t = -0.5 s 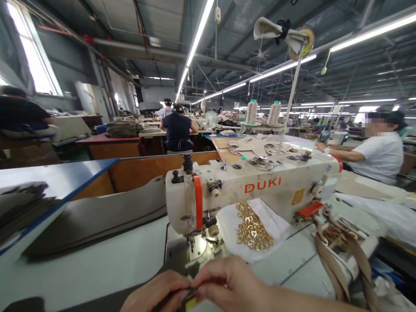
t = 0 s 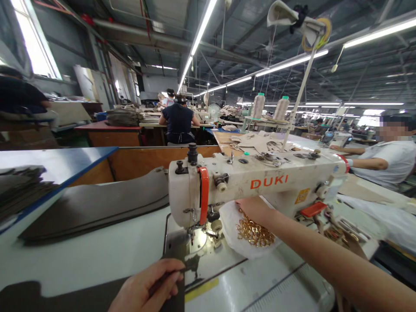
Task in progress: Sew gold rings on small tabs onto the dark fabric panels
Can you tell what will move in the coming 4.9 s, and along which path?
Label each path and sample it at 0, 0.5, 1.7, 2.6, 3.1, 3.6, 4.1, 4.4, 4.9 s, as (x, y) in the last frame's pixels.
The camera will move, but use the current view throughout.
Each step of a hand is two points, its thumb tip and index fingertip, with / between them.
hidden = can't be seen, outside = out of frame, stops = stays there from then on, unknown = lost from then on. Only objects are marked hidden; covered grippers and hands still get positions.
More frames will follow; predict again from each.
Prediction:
dark fabric panel: (91, 300) (91, 300) (91, 300) (91, 300) (91, 300) (91, 300) (91, 300) (91, 300) outside
small dark fabric tab: (187, 278) (184, 273) (183, 279) (174, 288) (177, 287) (182, 281) (182, 279) (186, 285) (182, 278)
gold D-ring: hidden (238, 213) (190, 273) (182, 284) (180, 285) (180, 280) (177, 280) (179, 286) (173, 279)
right hand: (230, 203)/(230, 196) (239, 215)/(237, 217) (192, 283)/(188, 281) (180, 285)/(188, 279) (183, 298)/(185, 296) (189, 281)/(190, 290) (188, 282)/(186, 285) (191, 290)/(194, 291) (179, 281)/(185, 282)

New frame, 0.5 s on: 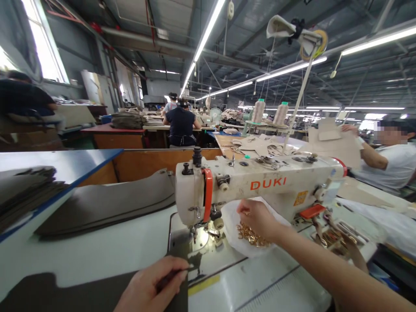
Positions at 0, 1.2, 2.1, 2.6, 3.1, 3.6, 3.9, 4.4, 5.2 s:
dark fabric panel: (98, 296) (98, 296) (98, 296) (98, 296) (98, 296) (98, 296) (98, 296) outside outside
small dark fabric tab: (188, 267) (187, 272) (180, 279) (182, 279) (187, 273) (187, 272) (190, 277) (186, 271) (190, 266)
gold D-ring: (239, 212) (194, 267) (187, 276) (185, 277) (185, 272) (182, 272) (184, 278) (178, 272) hidden
left hand: (185, 275)/(190, 275) (187, 279)/(185, 295) (191, 276)/(186, 275) (181, 283)/(180, 285) (188, 282)/(181, 273) (183, 279)/(178, 275) (182, 280)/(181, 276) (169, 297)/(176, 278) (184, 272)/(187, 283)
right hand: (241, 215)/(238, 216) (196, 276)/(193, 274) (186, 277)/(192, 273) (188, 288)/(190, 287) (193, 274)/(194, 282) (193, 274)/(190, 278) (195, 282)/(197, 284) (184, 274)/(189, 276) (192, 266)/(193, 273)

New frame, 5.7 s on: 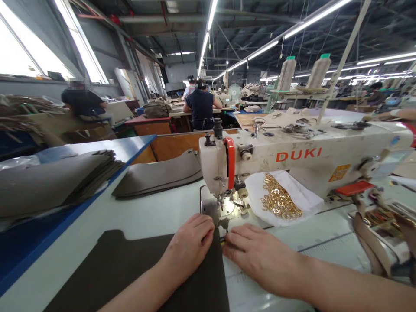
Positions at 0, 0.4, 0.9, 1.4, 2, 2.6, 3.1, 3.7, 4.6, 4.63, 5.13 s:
dark fabric panel: (138, 272) (140, 265) (142, 265) (144, 263) (145, 260) (141, 265) (147, 259) (165, 234) (160, 242) (160, 242) (164, 232)
left hand: (211, 229)/(216, 237) (211, 229)/(216, 236) (212, 227)/(217, 236) (213, 227)/(217, 235) (214, 226)/(219, 234) (213, 229)/(220, 234) (214, 224)/(221, 229) (219, 205)/(224, 209) (215, 211)/(223, 209) (214, 212)/(223, 209) (211, 216)/(221, 211)
right hand: (233, 264)/(225, 255) (222, 244)/(217, 233) (224, 243)/(219, 235) (223, 266)/(223, 259) (219, 258)/(216, 257) (220, 252)/(215, 246) (223, 244)/(221, 242) (228, 226)/(223, 222) (227, 231)/(220, 226) stops

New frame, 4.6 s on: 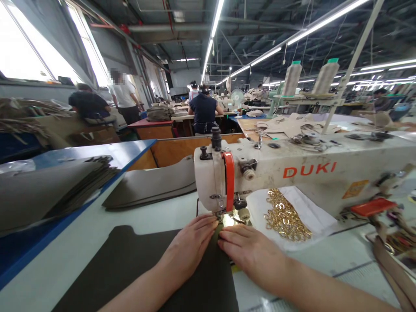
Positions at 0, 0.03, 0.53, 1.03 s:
dark fabric panel: (146, 270) (146, 271) (152, 257) (153, 251)

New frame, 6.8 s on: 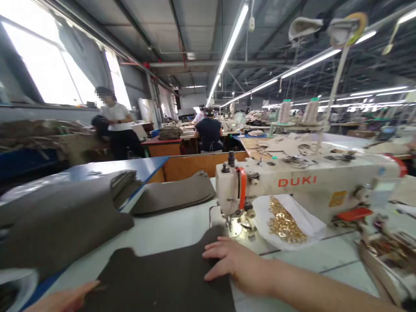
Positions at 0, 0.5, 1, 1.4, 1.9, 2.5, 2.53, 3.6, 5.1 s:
dark fabric panel: (159, 279) (170, 261) stops
small dark fabric tab: hidden (224, 244) (224, 240) (228, 242) (232, 249) (224, 243) stops
gold D-ring: hidden hidden hidden (268, 223) (235, 246) (227, 241) (227, 241) (227, 244) (222, 244)
right hand: (221, 283)/(207, 286) (280, 210)/(277, 216) (261, 207)/(261, 201) (265, 223)/(266, 225) (246, 249)/(236, 250) (231, 245)/(226, 245) (231, 245)/(227, 245) (227, 245)/(230, 244) (229, 249)/(228, 246)

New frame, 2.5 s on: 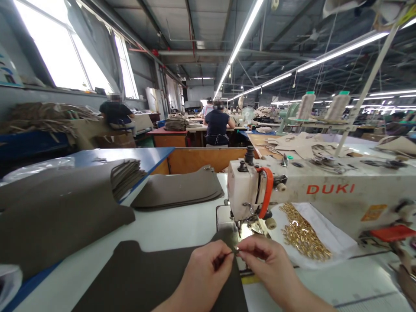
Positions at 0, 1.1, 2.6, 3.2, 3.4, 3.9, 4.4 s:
dark fabric panel: (160, 279) (160, 279) (160, 279) (160, 279) (162, 290) (163, 300) (165, 300)
small dark fabric tab: (233, 251) (233, 254) (235, 254) (238, 255) (241, 259) (237, 257) (238, 249)
gold D-ring: (237, 250) (238, 255) (232, 253) (234, 256) (234, 262) hidden hidden
left hand: (230, 255)/(231, 269) (237, 249)/(235, 251) (233, 259)/(227, 254) (233, 259)/(230, 257) (224, 251)/(227, 243) (229, 265)/(236, 258) (235, 253)/(238, 264)
right hand: (242, 255)/(237, 254) (239, 257)/(241, 254) (240, 261)/(239, 257) (245, 260)/(242, 267) (247, 264)/(247, 269) (242, 258)/(241, 263) (241, 248)/(242, 259)

